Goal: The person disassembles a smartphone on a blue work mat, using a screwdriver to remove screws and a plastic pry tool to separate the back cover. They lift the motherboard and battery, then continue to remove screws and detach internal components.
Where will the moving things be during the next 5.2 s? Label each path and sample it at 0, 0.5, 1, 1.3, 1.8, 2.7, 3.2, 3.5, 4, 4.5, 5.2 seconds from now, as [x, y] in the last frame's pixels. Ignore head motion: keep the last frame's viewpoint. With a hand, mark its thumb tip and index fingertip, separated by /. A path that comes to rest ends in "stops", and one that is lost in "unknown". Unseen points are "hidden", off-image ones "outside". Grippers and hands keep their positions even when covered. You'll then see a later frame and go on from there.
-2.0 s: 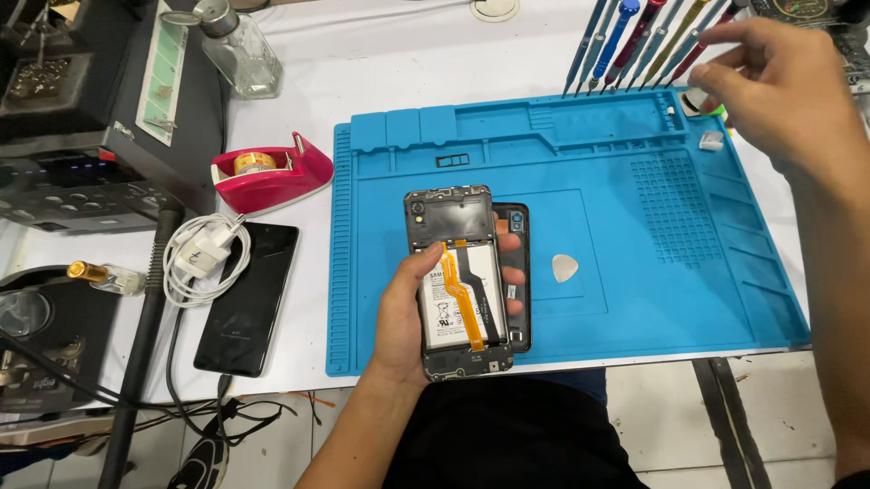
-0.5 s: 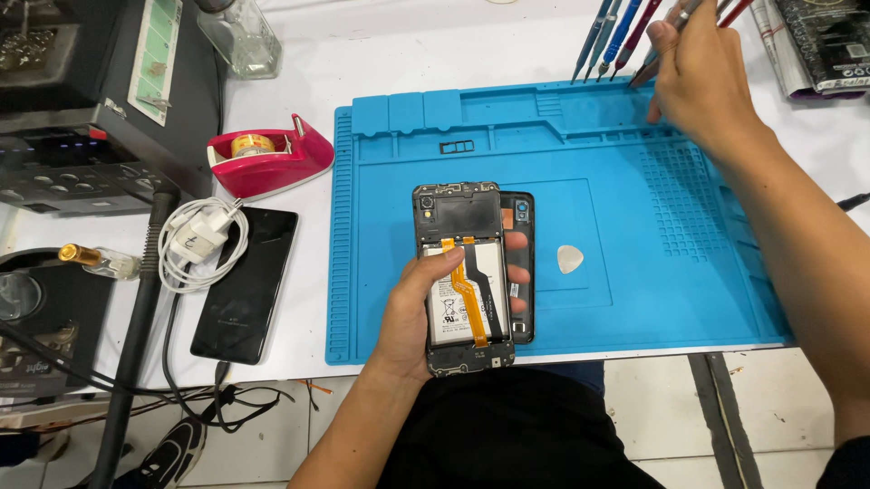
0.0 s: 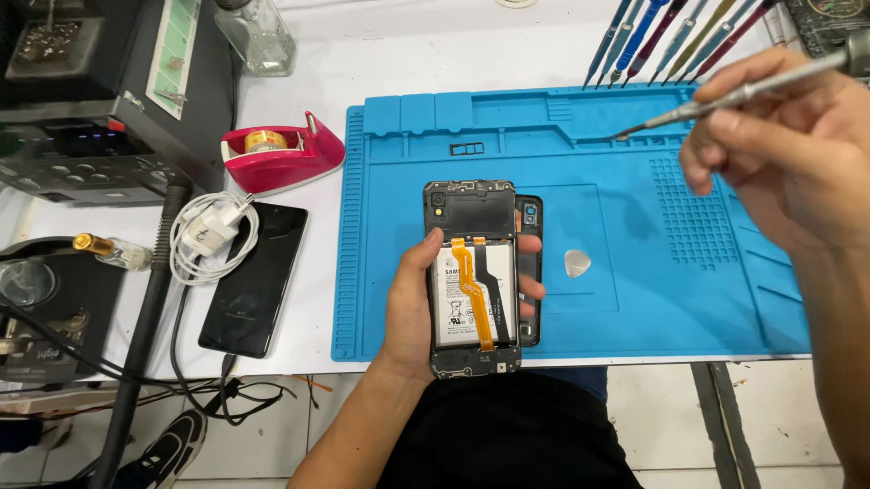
opened smartphone with exposed battery: [473, 280] [463, 278] [469, 280] [409, 264] [442, 285] [468, 279] [466, 285] [451, 289] stops
silver precision screwdriver: [752, 91] [628, 291] [610, 278] [612, 252] [581, 261] [612, 249] [550, 223] [542, 222] [521, 222] [504, 226] [512, 227]
left hand: [438, 230]/[520, 221] [412, 222]/[514, 217] [441, 246]/[522, 240] [428, 239]/[454, 227] [458, 261]/[479, 269] [472, 252]/[432, 199] [473, 266]/[431, 213] [474, 271]/[434, 213] [472, 262]/[437, 217] [465, 253]/[434, 214] [464, 254]/[433, 212]
right hand: [710, 122]/[704, 100] [621, 310]/[598, 264] [598, 289]/[580, 255] [622, 278]/[626, 244] [568, 265]/[598, 285] [607, 266]/[632, 246] [549, 228]/[557, 235] [545, 226]/[548, 233] [531, 220]/[535, 227] [510, 208]/[544, 222] [529, 235]/[524, 250]

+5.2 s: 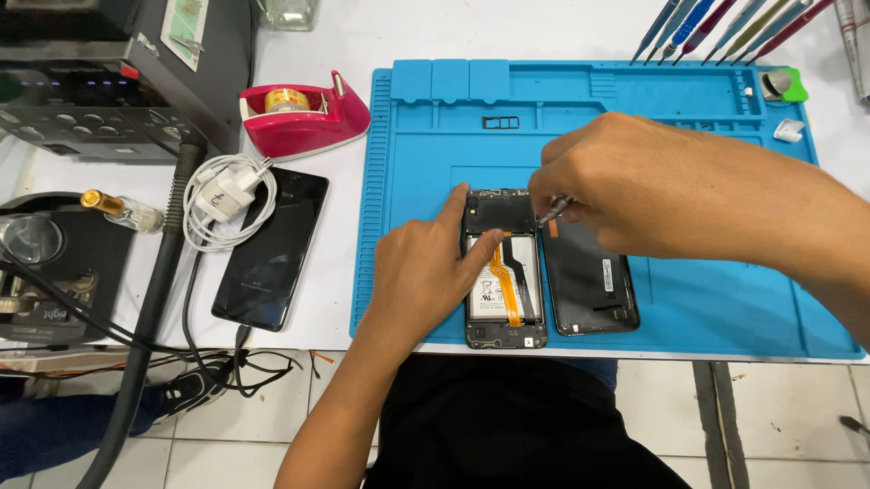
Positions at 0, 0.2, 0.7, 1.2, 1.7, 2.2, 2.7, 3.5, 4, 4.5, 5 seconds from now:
silver precision screwdriver: [559, 206] [548, 217] [561, 201] [564, 201] [565, 196] [556, 209] [573, 197] [641, 197] [676, 202] [721, 182] [603, 185]
left hand: [498, 233]/[464, 186] [498, 233]/[464, 188] [459, 220]/[457, 189] [459, 225]/[459, 191] [461, 226]/[459, 192] [460, 227]/[460, 193] [460, 227]/[458, 191] [509, 226]/[526, 237] [523, 223]/[533, 252] [553, 231]/[549, 230] [464, 212]/[460, 185]
right hand: [577, 216]/[569, 232] [547, 211]/[574, 223] [565, 221]/[557, 218] [569, 215]/[562, 221] [544, 230]/[557, 203] [566, 206]/[567, 221] [554, 229]/[561, 196] [642, 205]/[635, 195] [680, 208]/[674, 199] [726, 185]/[718, 175] [613, 194]/[594, 187]

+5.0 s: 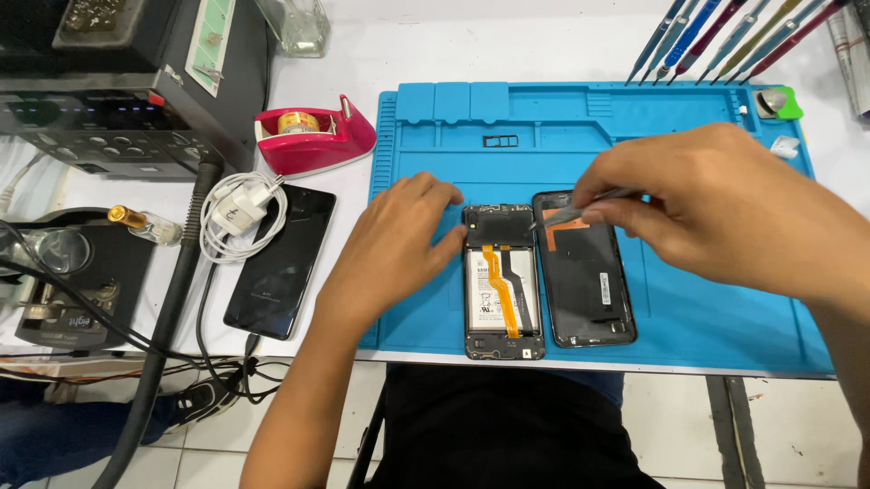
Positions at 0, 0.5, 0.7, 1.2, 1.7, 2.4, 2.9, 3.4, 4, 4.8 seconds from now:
silver precision screwdriver: [591, 202] [517, 219] [514, 220] [494, 229] [497, 225] [516, 221] [517, 221] [526, 218] [530, 217] [567, 216]
left hand: [461, 228]/[459, 202] [482, 297]/[461, 205] [482, 297]/[461, 205] [482, 298]/[461, 206] [482, 298]/[459, 206] [482, 298]/[461, 205] [482, 298]/[460, 206] [481, 296]/[460, 205] [481, 297]/[460, 204] [490, 262]/[482, 223]
right hand: [600, 211]/[583, 205] [535, 215]/[532, 225] [531, 214]/[539, 225] [528, 219]/[517, 245] [490, 231]/[531, 233] [524, 220]/[527, 233] [518, 220]/[544, 242] [527, 241]/[513, 225] [517, 238]/[524, 229] [578, 214]/[553, 213]

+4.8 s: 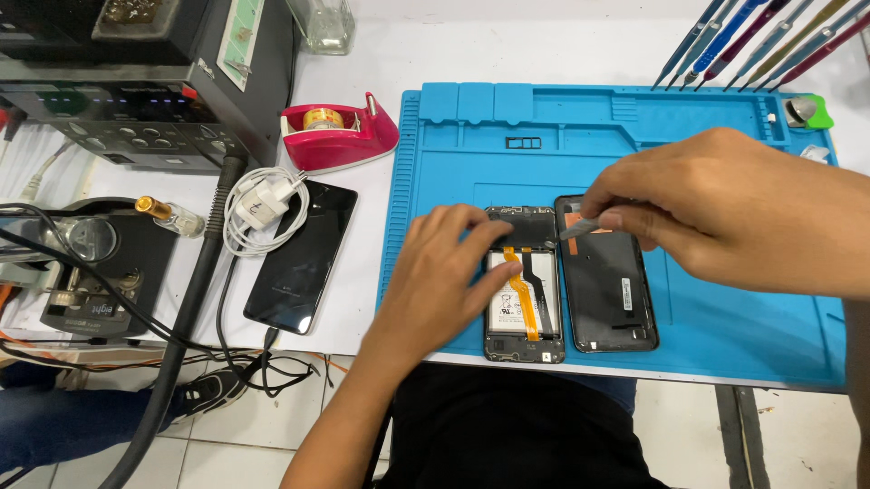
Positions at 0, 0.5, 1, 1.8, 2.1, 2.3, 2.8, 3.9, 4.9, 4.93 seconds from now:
silver precision screwdriver: [598, 223] [692, 201] [595, 190] [581, 186] [579, 186] [579, 185] [567, 193] [573, 190] [589, 181] [587, 183]
left hand: [517, 266]/[509, 226] [588, 274]/[579, 280] [539, 277]/[539, 245] stops
right hand: [611, 220]/[584, 219] [693, 195]/[681, 200] [602, 187]/[599, 194] [582, 175]/[590, 176] [582, 178]/[593, 179] [580, 172]/[597, 179] [566, 179]/[587, 189] [580, 187]/[582, 198] [577, 200]/[583, 185] [581, 195]/[588, 192]

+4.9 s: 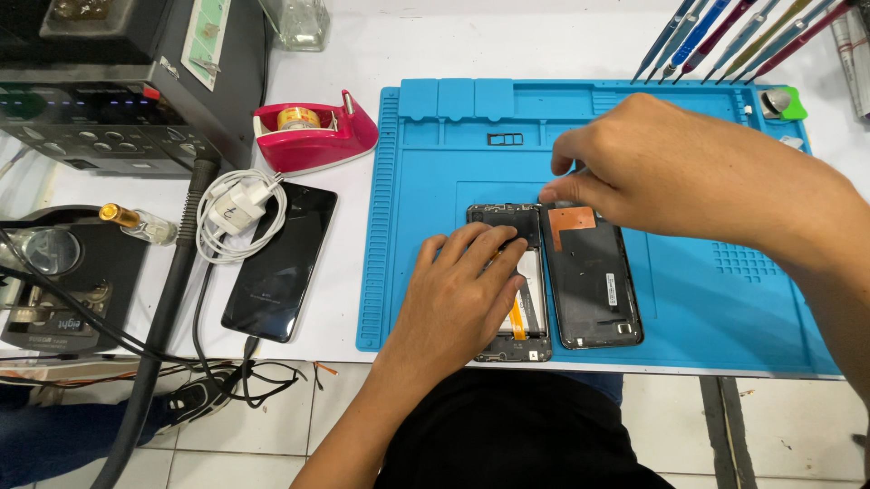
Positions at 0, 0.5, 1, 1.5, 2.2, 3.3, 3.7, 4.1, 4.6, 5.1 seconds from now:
silver precision screwdriver: [568, 179] [571, 178] [590, 179] [596, 179] [603, 174] [664, 194] [556, 185] [558, 182] [553, 186] [533, 190]
left hand: [519, 276]/[520, 244] [519, 278]/[520, 243] [520, 276]/[524, 243] [520, 258]/[520, 233] [519, 246]/[518, 228] [509, 252]/[514, 227] [494, 277]/[498, 247] stops
right hand: [562, 192]/[570, 188] [582, 184]/[562, 185] [592, 192]/[576, 191] [598, 187]/[581, 188] [607, 186]/[588, 179] [664, 204]/[657, 188] [575, 182]/[559, 185] [570, 181]/[557, 186] [564, 182]/[556, 185] [549, 190]/[551, 209]

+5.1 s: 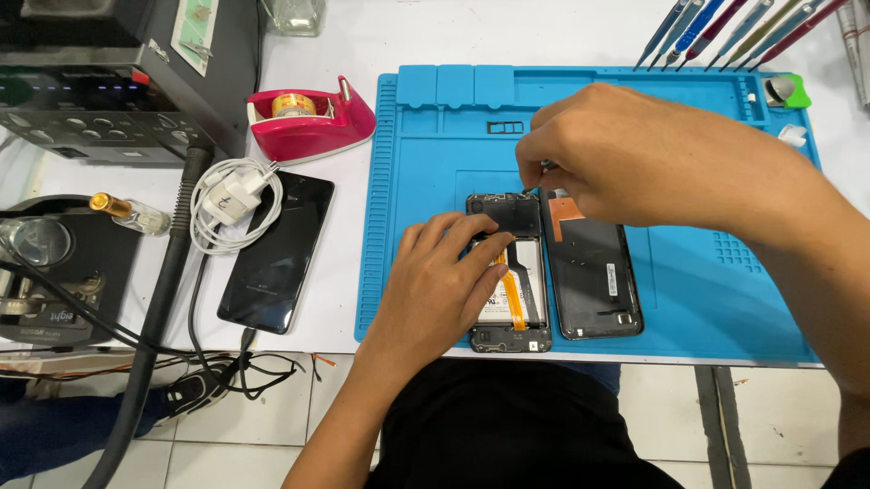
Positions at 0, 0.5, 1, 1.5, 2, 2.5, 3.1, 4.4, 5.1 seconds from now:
silver precision screwdriver: [538, 178] [544, 176] [555, 158] [553, 165] [548, 173] [584, 157] [688, 193] [530, 175] [514, 173]
left hand: [501, 264]/[507, 236] [502, 265]/[508, 237] [500, 265]/[507, 237] [502, 265]/[508, 237] [502, 266]/[508, 236] [502, 262]/[505, 236] [578, 253]/[566, 259] [484, 260]/[498, 227] [483, 259]/[500, 227]
right hand: [555, 178]/[557, 197] [538, 162]/[559, 175] [533, 185]/[536, 159] [559, 163]/[535, 172] [564, 168]/[546, 174] [607, 150]/[580, 156] [689, 196]/[670, 187] [552, 166]/[548, 175] [492, 198]/[532, 177]

